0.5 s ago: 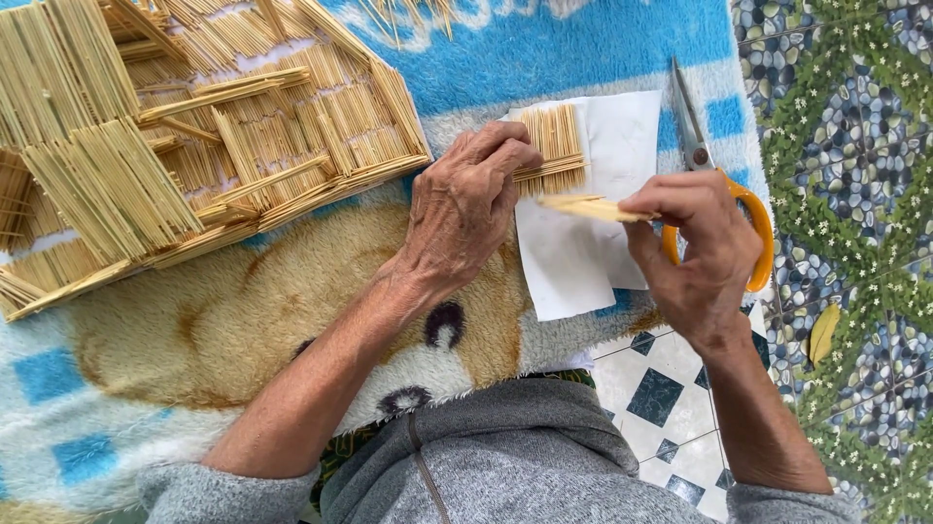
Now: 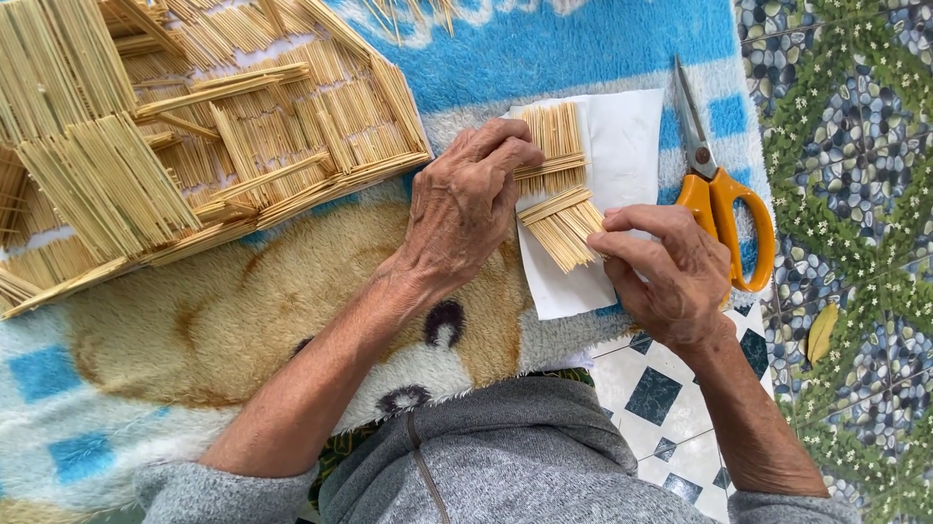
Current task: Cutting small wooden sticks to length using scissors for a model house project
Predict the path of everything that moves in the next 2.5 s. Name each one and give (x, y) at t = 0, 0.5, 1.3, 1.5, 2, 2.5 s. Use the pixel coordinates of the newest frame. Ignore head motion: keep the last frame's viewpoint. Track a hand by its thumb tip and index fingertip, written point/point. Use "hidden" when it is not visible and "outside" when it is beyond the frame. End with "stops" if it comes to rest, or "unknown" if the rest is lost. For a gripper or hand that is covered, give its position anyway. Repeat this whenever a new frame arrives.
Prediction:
left hand: (500, 164)/(539, 164) (499, 165)/(538, 164) (489, 186)/(529, 162) (492, 184)/(529, 162) (523, 166)/(531, 163) (514, 182)/(525, 173)
right hand: (600, 237)/(594, 236) (603, 239)/(592, 236) (616, 206)/(621, 161) (593, 204)/(600, 159) (579, 200)/(585, 175) (575, 190)/(572, 172)

